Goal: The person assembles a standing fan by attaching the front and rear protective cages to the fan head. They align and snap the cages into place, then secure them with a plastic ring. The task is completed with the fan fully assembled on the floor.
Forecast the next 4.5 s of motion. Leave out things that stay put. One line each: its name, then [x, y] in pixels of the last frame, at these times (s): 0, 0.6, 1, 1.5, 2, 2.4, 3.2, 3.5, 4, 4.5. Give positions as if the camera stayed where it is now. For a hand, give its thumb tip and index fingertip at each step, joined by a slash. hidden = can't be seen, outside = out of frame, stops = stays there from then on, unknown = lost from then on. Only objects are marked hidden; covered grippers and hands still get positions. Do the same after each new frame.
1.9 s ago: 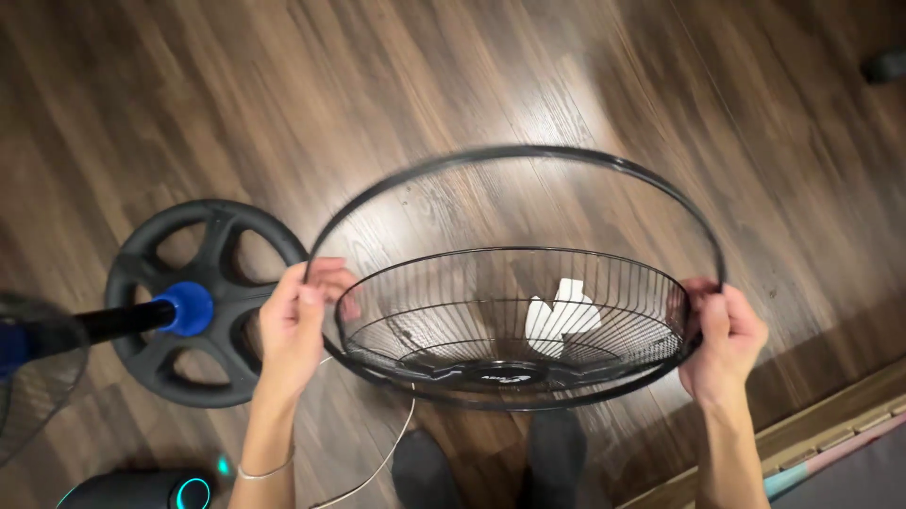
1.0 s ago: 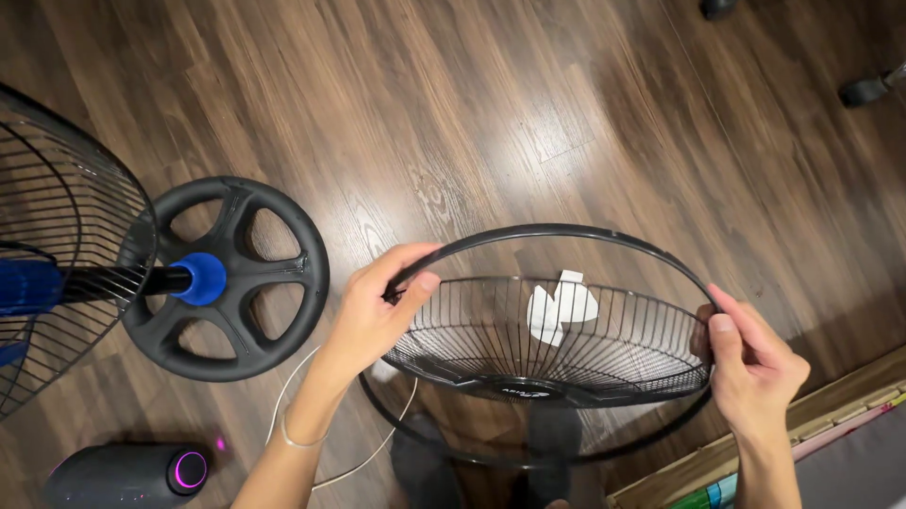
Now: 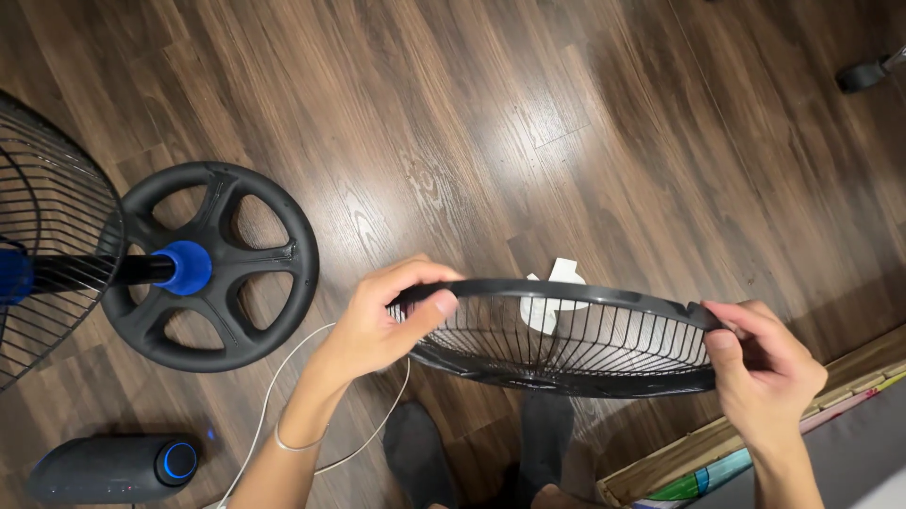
black wire front fan cage: [555, 346] [570, 324] [521, 258] [516, 261] [515, 254] [520, 247] [511, 240] [522, 243] [516, 227] [516, 241]
black plastic cage ring: [555, 336] [579, 336] [522, 261] [517, 264] [520, 253] [533, 245] [519, 241] [533, 246] [523, 231] [520, 243]
left hand: [449, 299]/[458, 282] [521, 407]/[517, 398] [577, 390]/[568, 383] [558, 405]/[564, 388] [570, 400]/[579, 380] [581, 397]/[587, 381] [525, 405]/[523, 384] [468, 383]/[456, 373] [460, 378]/[448, 366] [453, 399]/[461, 382]
right hand: [711, 325]/[716, 308] [719, 247]/[718, 216] [664, 302]/[643, 268] [632, 366]/[622, 350] [626, 371]/[627, 345] [636, 376]/[640, 343] [590, 394]/[567, 378] [576, 398]/[559, 388] [547, 416]/[530, 379] [558, 400]/[517, 376]

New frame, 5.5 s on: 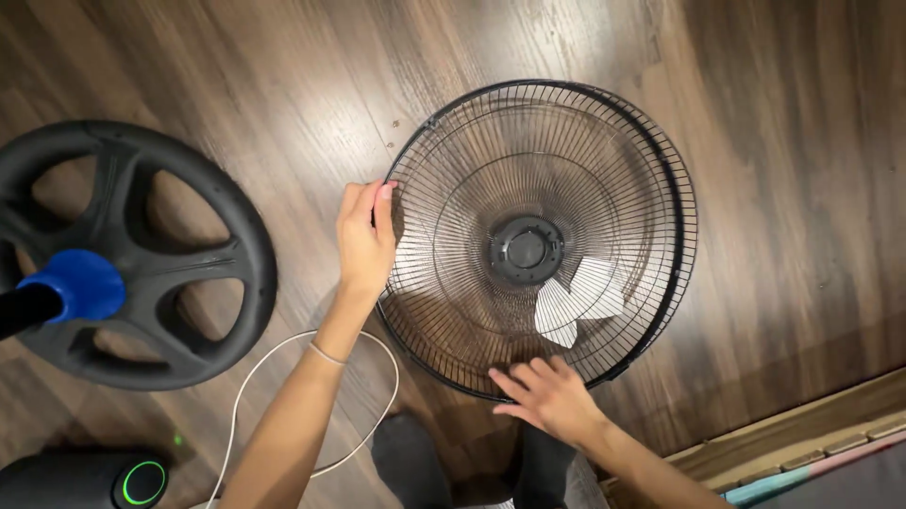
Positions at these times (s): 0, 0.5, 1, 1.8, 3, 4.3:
black wire front fan cage: [531, 242] [537, 234] [539, 223] [542, 221] [545, 236] [553, 229]
black plastic cage ring: [528, 240] [528, 231] [526, 221] [537, 207] [544, 225] [551, 213]
left hand: [387, 189]/[389, 181] [386, 190]/[387, 178] [387, 194]/[387, 183] [394, 192]/[393, 178] [390, 188]/[391, 179] [397, 162]/[401, 156]
right hand: [504, 408]/[494, 361] [514, 101]/[519, 64] [414, 109]/[426, 103] [457, 85]/[463, 68] [713, 169]/[693, 170] [701, 304]/[693, 283]

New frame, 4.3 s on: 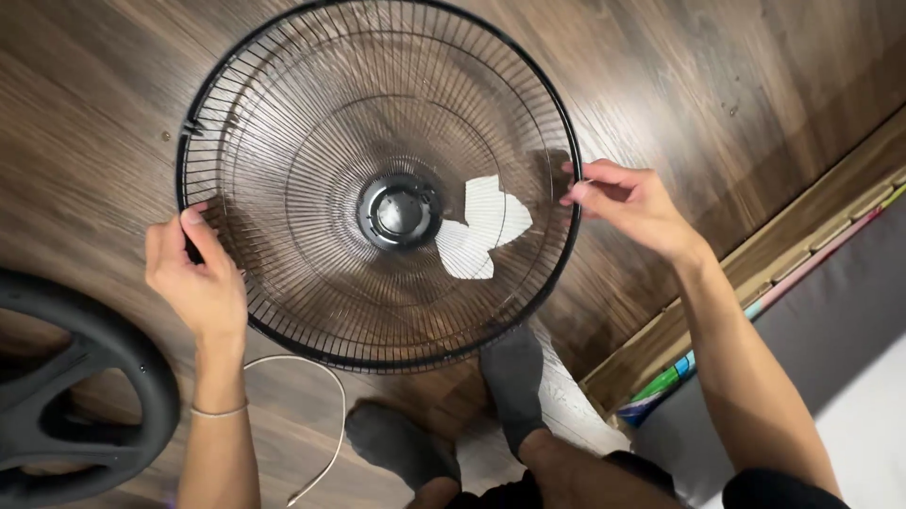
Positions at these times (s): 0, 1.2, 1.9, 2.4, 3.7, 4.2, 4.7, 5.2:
black wire front fan cage: [391, 198] [395, 194] [397, 191] [394, 188] [370, 202] [362, 200] [354, 207] [362, 211]
black plastic cage ring: [379, 184] [383, 177] [401, 176] [400, 170] [380, 181] [372, 180] [355, 183] [364, 188]
left hand: [194, 216]/[204, 207] [301, 335]/[304, 332] [311, 334]/[318, 338] [319, 347]/[315, 330] [324, 346]/[321, 337] [324, 341]/[320, 344] [269, 332]/[260, 322] [272, 333]/[267, 337]
right hand: [578, 193]/[566, 175] [571, 198]/[571, 180] [548, 234]/[546, 222] [535, 244]/[534, 229] [344, 369]/[324, 356] [345, 371]/[327, 350] [362, 376]/[329, 360] [343, 380]/[348, 358]

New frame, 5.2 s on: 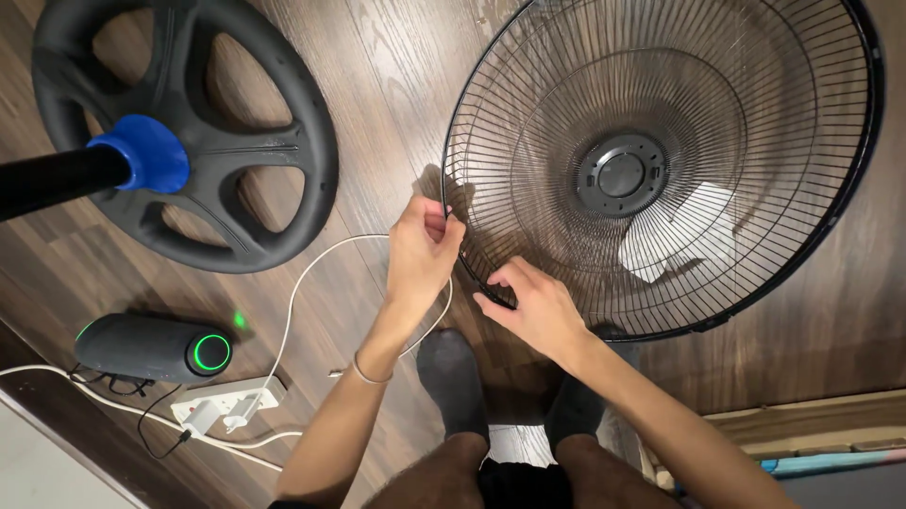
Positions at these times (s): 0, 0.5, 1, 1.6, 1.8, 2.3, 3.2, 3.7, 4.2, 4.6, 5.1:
black wire front fan cage: [631, 168] [637, 184] [647, 175] [774, 192] [789, 188] [720, 179] [628, 193] [619, 163] [642, 167] [648, 169] [617, 175]
black plastic cage ring: [657, 150] [652, 170] [657, 162] [791, 196] [808, 187] [731, 186] [629, 188] [626, 159] [664, 165] [666, 163] [612, 162]
left hand: [456, 217]/[447, 217] [457, 183]/[450, 183] [501, 215]/[498, 192] [655, 334]/[673, 305] [678, 306]/[686, 278] [640, 340]/[649, 316] [555, 372]/[556, 360] [511, 327]/[521, 320] [531, 325]/[523, 328] [520, 313]/[512, 329] [484, 309]/[478, 323]
right hand: [481, 299]/[498, 283] [518, 334]/[521, 313] [583, 356]/[578, 342] [738, 352]/[795, 326] [741, 324]/[809, 309] [699, 356]/[740, 332] [636, 388]/[640, 375] [614, 343]/[615, 337] [595, 355]/[593, 343] [591, 363]/[579, 344] [686, 352]/[711, 346]

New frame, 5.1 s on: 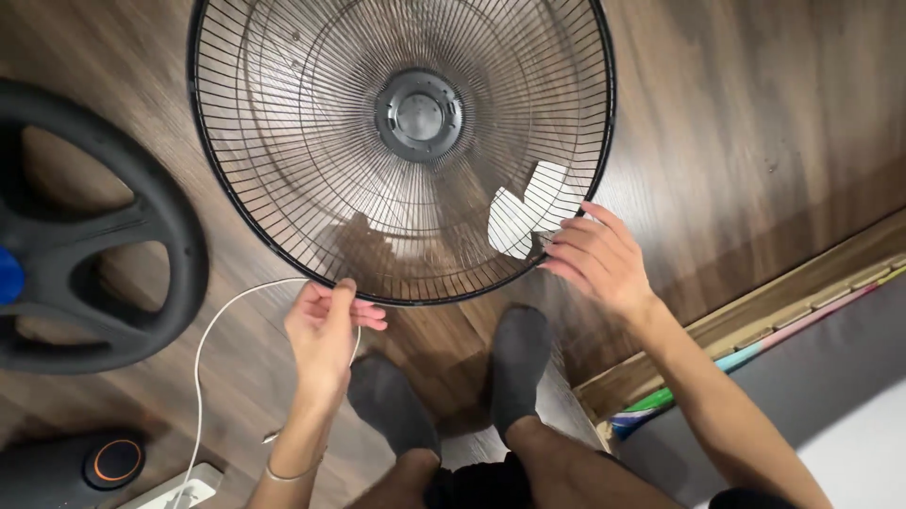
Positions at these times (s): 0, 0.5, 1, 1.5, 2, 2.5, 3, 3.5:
black wire front fan cage: [415, 113] [407, 105] [260, 324] hidden hidden hidden hidden hidden
black plastic cage ring: [403, 102] [409, 101] [215, 246] hidden hidden hidden hidden hidden
left hand: [346, 281]/[347, 297] [274, 275]/[219, 248] unknown
right hand: [543, 262]/[552, 246] [540, 232]/[576, 187] unknown

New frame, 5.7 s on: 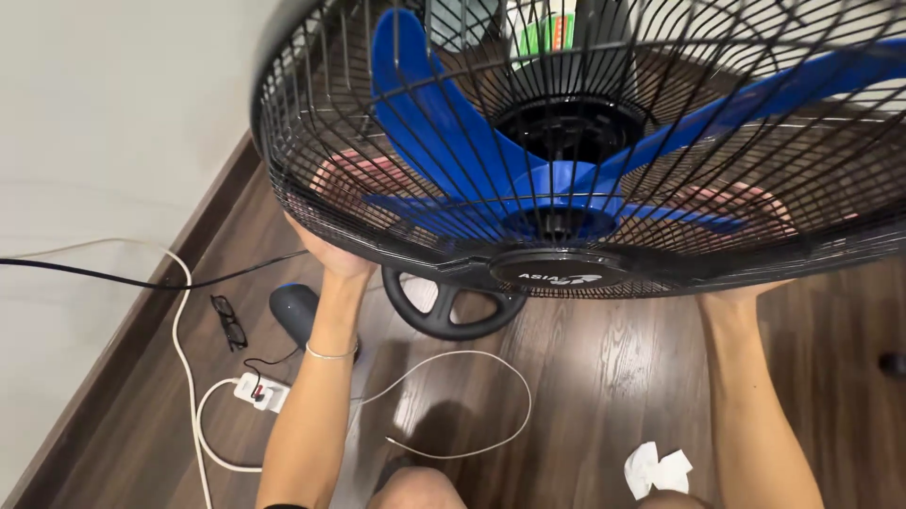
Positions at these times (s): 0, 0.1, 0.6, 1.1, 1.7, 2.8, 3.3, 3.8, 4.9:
black wire front fan cage: [573, 177] [573, 179] [577, 183] [575, 183] [562, 184] [571, 196] [559, 191] [573, 196] [578, 194]
black plastic cage ring: [580, 141] [580, 146] [579, 154] [577, 154] [561, 153] [564, 174] [552, 170] [566, 173] [571, 170]
left hand: [285, 199]/[339, 160] [284, 200]/[338, 159] [355, 272]/[377, 220] [355, 274]/[384, 219] [392, 235]/[411, 214] [429, 278]/[430, 267] [430, 276]/[430, 264] [449, 286]/[441, 269] [449, 287]/[443, 271]

